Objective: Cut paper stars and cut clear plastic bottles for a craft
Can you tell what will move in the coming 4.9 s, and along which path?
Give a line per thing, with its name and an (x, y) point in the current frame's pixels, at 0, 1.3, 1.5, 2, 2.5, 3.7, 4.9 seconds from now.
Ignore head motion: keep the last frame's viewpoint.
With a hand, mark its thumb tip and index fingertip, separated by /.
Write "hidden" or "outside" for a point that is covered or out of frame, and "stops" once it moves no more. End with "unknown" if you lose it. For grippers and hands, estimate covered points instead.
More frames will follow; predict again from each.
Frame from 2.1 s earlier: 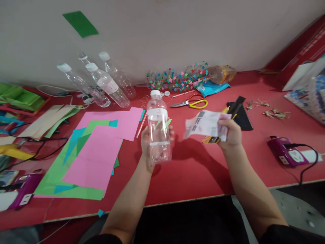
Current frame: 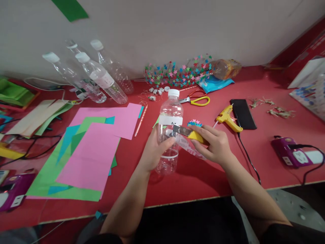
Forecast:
clear plastic bottle with white cap: (170, 132) (166, 131) (163, 134) (166, 132) (174, 136) (171, 133) (163, 130)
yellow and black utility knife: (193, 135) (185, 130) (187, 127) (198, 129) (195, 129) (192, 138) (186, 123)
pink and white bottle label: (189, 145) (182, 144) (182, 154) (182, 147) (188, 150) (167, 145) (193, 147)
left hand: (175, 137)/(171, 125) (171, 134)/(166, 127) (170, 135)/(168, 127) (174, 137)/(168, 127) (181, 143)/(175, 129) (169, 145)/(175, 125) (156, 129)/(172, 122)
right hand: (194, 139)/(190, 128) (186, 134)/(185, 125) (185, 132)/(185, 123) (184, 132)/(191, 130) (187, 132)/(191, 131) (191, 135)/(188, 134) (180, 127)/(180, 128)

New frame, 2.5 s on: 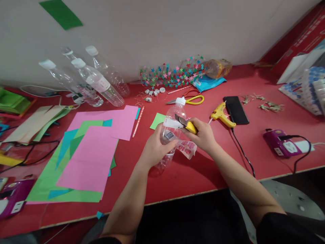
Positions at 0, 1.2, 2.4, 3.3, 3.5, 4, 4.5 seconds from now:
clear plastic bottle with white cap: (170, 134) (167, 131) (159, 128) (185, 136) (180, 139) (178, 146) (161, 138)
yellow and black utility knife: (189, 126) (186, 134) (180, 120) (196, 121) (190, 123) (182, 135) (201, 130)
pink and white bottle label: (184, 146) (163, 143) (188, 143) hidden hidden hidden hidden
left hand: (177, 140)/(170, 127) (166, 142)/(171, 123) (151, 127)/(166, 120) unknown
right hand: (182, 129)/(185, 128) (185, 131)/(182, 131) (174, 125)/(175, 125) (185, 116)/(184, 120) (178, 123)/(178, 121) (169, 150)/(168, 128) (191, 134)/(190, 119)

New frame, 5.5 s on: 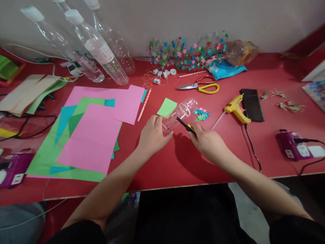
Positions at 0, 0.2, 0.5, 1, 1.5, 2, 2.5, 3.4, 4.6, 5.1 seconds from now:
clear plastic bottle with white cap: (177, 117) (178, 116) (179, 116) (178, 117) (176, 116) (169, 110) (172, 114) stops
yellow and black utility knife: (189, 128) (189, 127) (189, 127) (188, 127) (187, 123) (183, 124) (183, 127) (182, 125) (183, 128) (183, 128)
left hand: (171, 132)/(165, 120) (170, 131)/(165, 119) (171, 131)/(165, 119) (173, 132)/(166, 120) (170, 129)/(166, 118) (164, 128)/(159, 116) (167, 129)/(163, 120) (168, 129)/(163, 117) (169, 130)/(165, 121) (168, 130)/(163, 119)
right hand: (190, 133)/(192, 133) (190, 132)/(193, 132) (196, 133)/(194, 132) (200, 133)/(194, 132) (191, 127)/(189, 126) (185, 127)/(187, 126) (185, 130)/(186, 129) (193, 130)/(187, 127) (185, 133)/(181, 132) (181, 130)/(183, 131)

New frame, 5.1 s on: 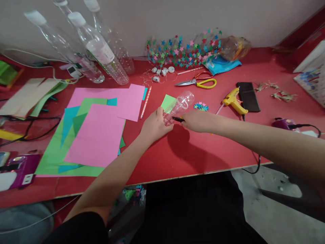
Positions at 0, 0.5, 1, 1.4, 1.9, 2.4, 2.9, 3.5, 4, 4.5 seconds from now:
clear plastic bottle with white cap: (176, 109) (178, 108) (178, 108) (177, 110) (173, 109) (174, 109) (174, 109) (174, 109) (165, 107) (169, 93)
yellow and black utility knife: (184, 121) (184, 115) (184, 113) (189, 117) (185, 104) (186, 115) (184, 115) (183, 116) (187, 94) (186, 105)
left hand: (171, 124)/(165, 114) (169, 122)/(165, 107) (167, 122)/(164, 109) (167, 123)/(163, 111) (161, 113)/(161, 110) (164, 117)/(162, 108) (166, 118)/(162, 110) (166, 119)/(162, 111) (153, 114)/(145, 92) (179, 110)/(169, 95)
right hand: (183, 123)/(185, 124) (184, 118)/(182, 120) (185, 116)/(188, 120) (188, 116)/(190, 121) (184, 108)/(184, 107) (187, 117)/(186, 116) (185, 117)/(185, 117) (190, 116)/(183, 115) (188, 111)/(185, 94) (179, 112)/(183, 112)

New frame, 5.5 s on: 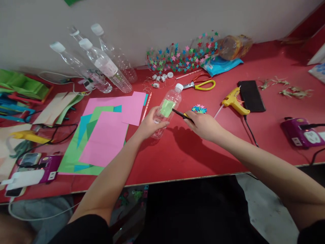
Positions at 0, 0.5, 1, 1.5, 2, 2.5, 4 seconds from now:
clear plastic bottle with white cap: (167, 111) (166, 111) (166, 111) (167, 111) (167, 115) (170, 116) (174, 117)
left hand: (169, 122)/(163, 109) (169, 122)/(163, 109) (169, 121)/(163, 109) (169, 121)/(163, 109) (169, 124)/(163, 113) (168, 126)/(163, 116) (174, 119)/(169, 120)
right hand: (186, 119)/(186, 120) (186, 118)/(187, 119) (186, 118)/(187, 119) (187, 118)/(188, 119) (186, 120)/(188, 120) (185, 125)/(187, 127) (190, 127)/(190, 128)

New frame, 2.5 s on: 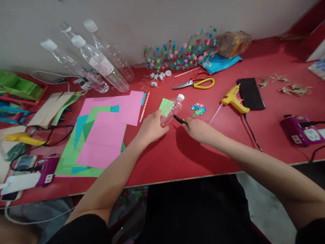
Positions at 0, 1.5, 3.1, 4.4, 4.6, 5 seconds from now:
yellow and black utility knife: (184, 123) (185, 123) (180, 120) (176, 116) stops
left hand: (166, 126)/(162, 115) (173, 118)/(168, 120) (170, 119)/(163, 114) (170, 122)/(159, 109) (167, 123)/(159, 112) (163, 120)/(157, 114)
right hand: (184, 124)/(186, 126) (189, 126)/(189, 128) (183, 126)/(181, 121) unknown

